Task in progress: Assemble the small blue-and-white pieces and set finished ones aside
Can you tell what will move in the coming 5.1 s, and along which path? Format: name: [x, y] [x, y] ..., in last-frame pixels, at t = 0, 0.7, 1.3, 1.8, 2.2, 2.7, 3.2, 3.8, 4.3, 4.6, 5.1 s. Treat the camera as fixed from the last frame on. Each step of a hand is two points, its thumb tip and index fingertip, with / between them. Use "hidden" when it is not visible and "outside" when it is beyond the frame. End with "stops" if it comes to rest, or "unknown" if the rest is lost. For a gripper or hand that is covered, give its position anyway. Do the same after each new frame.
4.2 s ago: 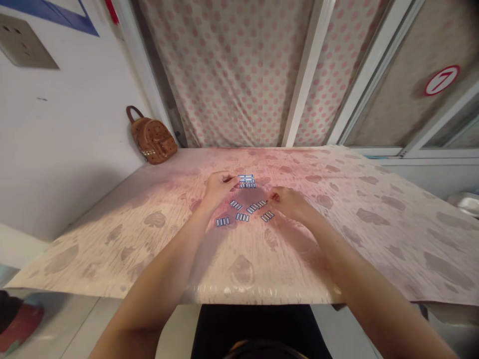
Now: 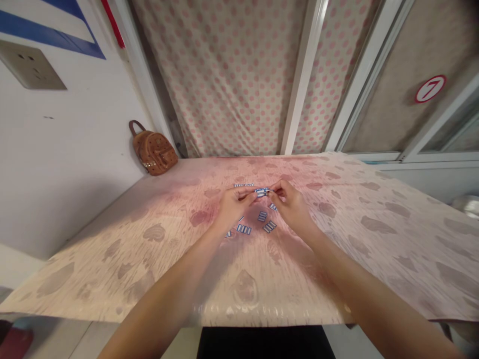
blue-and-white striped piece: [260, 192] [260, 195] [259, 193] [261, 196] [258, 194] [253, 194] hidden hidden [249, 213] stops
blue-and-white striped piece: [265, 189] [265, 192] [267, 192] [268, 194] [264, 192] [268, 186] [275, 181] [276, 180] [267, 189] [266, 190] [265, 194]
blue-and-white striped piece: [262, 215] [262, 215] [262, 215] [262, 215] [262, 215] [262, 215] [262, 215] [266, 215] [257, 198] [262, 197] [263, 198]
left hand: [259, 194]/[262, 188] [259, 194]/[261, 191] [258, 192]/[259, 191] [259, 194]/[260, 193] [257, 193]/[259, 192] [253, 195]/[251, 196] [258, 211]/[254, 210] [266, 212]/[263, 212] [256, 193]/[255, 193] [257, 196]/[257, 196] [257, 198]/[258, 197]
right hand: [270, 192]/[271, 195] [268, 193]/[269, 192] [270, 187]/[269, 194] [270, 188]/[270, 194] [268, 191]/[271, 195] [275, 189]/[279, 191] [281, 182]/[286, 187] [283, 181]/[287, 186] [273, 189]/[278, 193] [273, 192]/[276, 194] [268, 194]/[269, 195]

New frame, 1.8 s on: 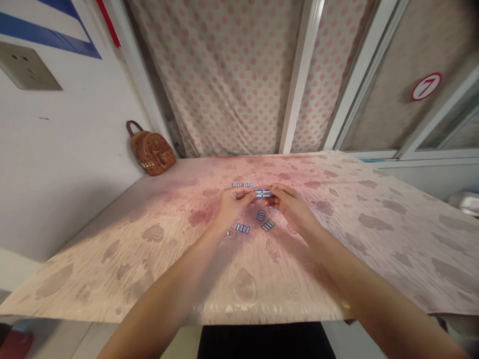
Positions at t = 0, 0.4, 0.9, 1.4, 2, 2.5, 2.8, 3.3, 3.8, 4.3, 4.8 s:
blue-and-white striped piece: [259, 194] [256, 193] [251, 193] hidden hidden [247, 212] stops
blue-and-white striped piece: [266, 192] [262, 191] [266, 185] [273, 180] [274, 179] [265, 188] [264, 189] stops
blue-and-white striped piece: [260, 215] [260, 215] [260, 215] [260, 215] [264, 213] [255, 196] [260, 196] [260, 197] [257, 197] [259, 194] [261, 194]
left hand: [257, 193]/[258, 191] [255, 192]/[257, 191] [251, 194]/[250, 195] [256, 210]/[252, 209] [265, 211]/[261, 211] [254, 192]/[253, 192] [255, 195]/[255, 195] [255, 197]/[256, 196] [256, 191]/[254, 190] [256, 191]/[257, 195] [259, 192]/[261, 195]
right hand: [268, 187]/[268, 192] [266, 190]/[269, 194] [273, 187]/[276, 190] [279, 181]/[284, 185] [281, 180]/[285, 185] [271, 188]/[276, 192] [271, 191]/[274, 193] [266, 193]/[267, 193] [264, 194]/[266, 196] [266, 192]/[270, 195] [267, 191]/[271, 195]

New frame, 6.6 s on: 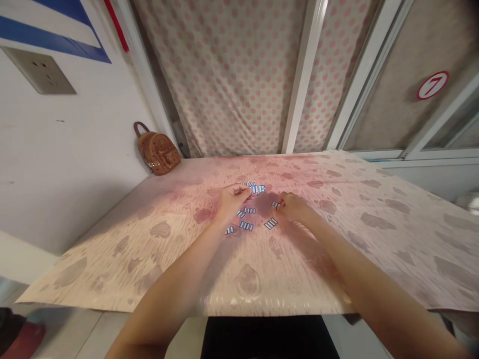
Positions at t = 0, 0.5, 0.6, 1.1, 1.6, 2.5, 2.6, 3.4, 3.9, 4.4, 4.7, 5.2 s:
blue-and-white striped piece: [256, 189] [257, 192] [258, 193] [262, 195] [262, 198] [261, 188] [261, 188] [260, 196] [261, 213] stops
blue-and-white striped piece: [276, 205] [272, 184] [267, 188] [267, 195] [267, 197] [268, 186] [269, 185] [275, 185] [272, 186] [272, 186] [272, 186] [265, 187]
blue-and-white striped piece: [242, 213] [242, 213] [242, 213] [242, 213] [242, 213] [242, 213] [242, 213] [242, 213] [242, 213] [242, 213] [241, 214] [259, 191]
left hand: [252, 189]/[253, 191] [254, 192]/[254, 192] [255, 192]/[255, 194] [258, 195]/[259, 195] [261, 198]/[261, 197] [259, 191]/[259, 190] [260, 191]/[259, 191] [259, 197]/[258, 200] [248, 194]/[248, 196] [237, 212]/[235, 209] [236, 214]/[235, 211] [256, 190]/[252, 190]
right hand: [279, 207]/[279, 204] [276, 190]/[272, 192] [273, 193]/[270, 196] [269, 198]/[273, 205] [269, 199]/[271, 207] [274, 185]/[270, 193] [274, 184]/[270, 192] [280, 184]/[282, 191] [279, 183]/[281, 192] [280, 184]/[281, 192] [278, 184]/[280, 191] [269, 188]/[270, 195]

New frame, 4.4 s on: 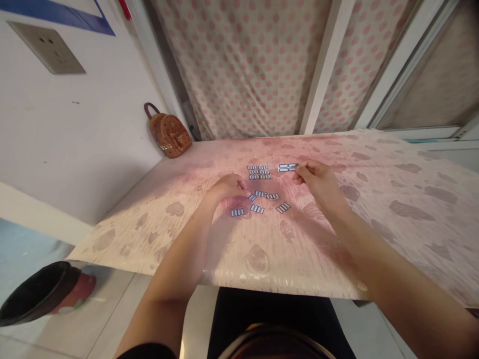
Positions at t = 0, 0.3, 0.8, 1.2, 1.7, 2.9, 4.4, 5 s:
blue-and-white striped piece: [287, 168] [287, 167] [278, 169] [281, 169] [282, 171] [280, 171] [240, 154] [244, 157]
blue-and-white striped piece: [251, 197] [252, 197] [272, 172] [275, 169] [277, 169] [275, 172] hidden hidden
left hand: [248, 195]/[246, 192] [247, 197]/[246, 194] [269, 172]/[265, 172] [272, 171]/[274, 169] [275, 169]/[277, 170] [273, 172]/[272, 171] [234, 156]/[235, 157] [238, 158]/[239, 159]
right hand: [296, 166]/[297, 174] [295, 166]/[295, 174] [284, 169]/[284, 178] [285, 168]/[285, 177] [285, 168]/[286, 177] [285, 173]/[286, 178] [285, 208]/[286, 203] [291, 182]/[289, 187]

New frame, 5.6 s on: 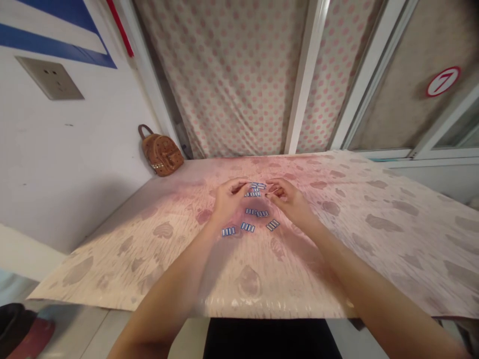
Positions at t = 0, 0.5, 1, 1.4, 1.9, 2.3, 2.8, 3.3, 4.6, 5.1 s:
blue-and-white striped piece: [258, 186] [259, 194] [243, 199] stops
blue-and-white striped piece: [272, 225] [272, 225] [272, 225] [272, 225] [272, 225] [272, 225] [272, 223] [269, 202] [276, 188] [268, 194]
left hand: [250, 185]/[252, 184] [252, 193]/[251, 193] [238, 199]/[237, 199] [243, 198]/[239, 200] unknown
right hand: [271, 195]/[267, 186] [270, 194]/[268, 195] [277, 192]/[274, 194] [276, 192]/[274, 195] [276, 194]/[273, 197] [274, 198]/[273, 201] [273, 229]/[270, 219] [266, 204]/[264, 202] [275, 187]/[274, 195] [268, 192]/[267, 200]

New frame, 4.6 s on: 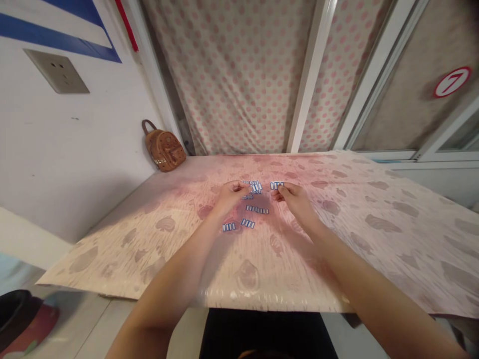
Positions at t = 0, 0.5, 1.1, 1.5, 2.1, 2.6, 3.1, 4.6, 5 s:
blue-and-white striped piece: [263, 210] [263, 210] [263, 210] [263, 210] [263, 210] [263, 210] [260, 211] [253, 208] [252, 207]
blue-and-white striped piece: [277, 185] [268, 191] [265, 189] [265, 188] [266, 189] [260, 186] [255, 187] stops
left hand: [255, 189]/[251, 190] [263, 193]/[260, 194] [262, 191]/[258, 192] [263, 190]/[261, 184] [265, 190]/[265, 187] [256, 187]/[256, 186] [252, 186]/[250, 186] [248, 187]/[248, 187] [247, 185]/[247, 186]
right hand: [276, 185]/[275, 193] [268, 190]/[267, 197] [269, 190]/[274, 186] [270, 189]/[273, 192] [270, 189]/[273, 192] [270, 195]/[269, 196] [265, 211]/[265, 210] [255, 209]/[253, 201] [256, 209]/[255, 205]

